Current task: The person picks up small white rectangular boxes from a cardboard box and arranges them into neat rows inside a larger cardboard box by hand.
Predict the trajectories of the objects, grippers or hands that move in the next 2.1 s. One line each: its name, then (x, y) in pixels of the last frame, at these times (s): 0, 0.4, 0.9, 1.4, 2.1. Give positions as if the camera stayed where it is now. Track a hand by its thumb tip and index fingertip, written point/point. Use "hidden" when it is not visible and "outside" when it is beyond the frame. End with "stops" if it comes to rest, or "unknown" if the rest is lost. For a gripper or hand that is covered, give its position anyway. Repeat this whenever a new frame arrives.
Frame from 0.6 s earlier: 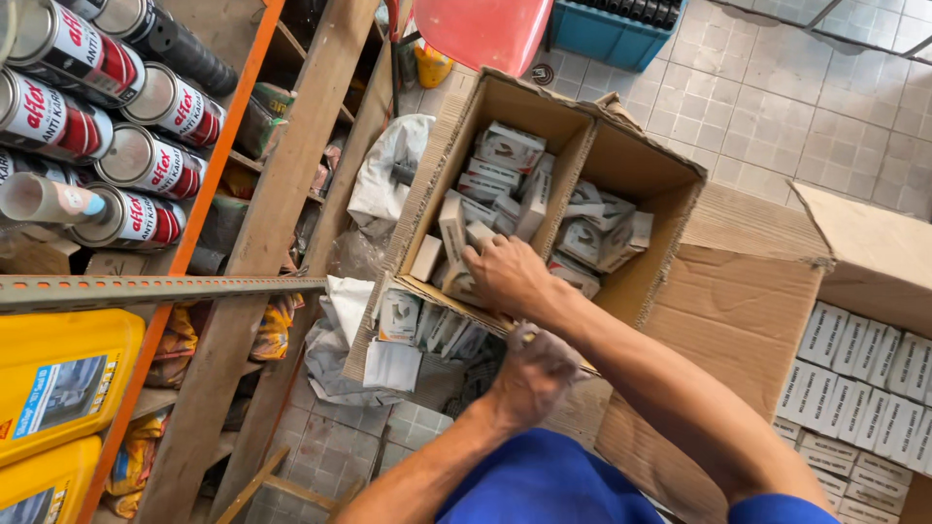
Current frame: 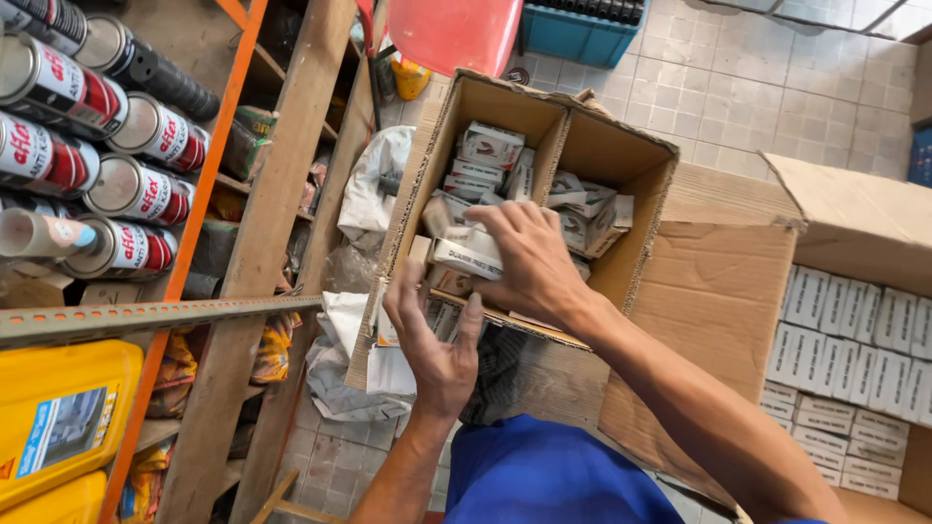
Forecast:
small white rectangular box: (469, 259) (567, 307) (745, 444) (843, 498) (875, 519)
small white rectangular box: (478, 240) (630, 311) (778, 473) (880, 516) outside
left hand: (477, 310)/(421, 271) (590, 334)/(569, 260) (730, 388)/(771, 373) outside/(865, 452) outside/(889, 463)
right hand: (477, 297)/(471, 227) (601, 396)/(624, 315) (748, 511)/(834, 461) outside/(930, 519) outside

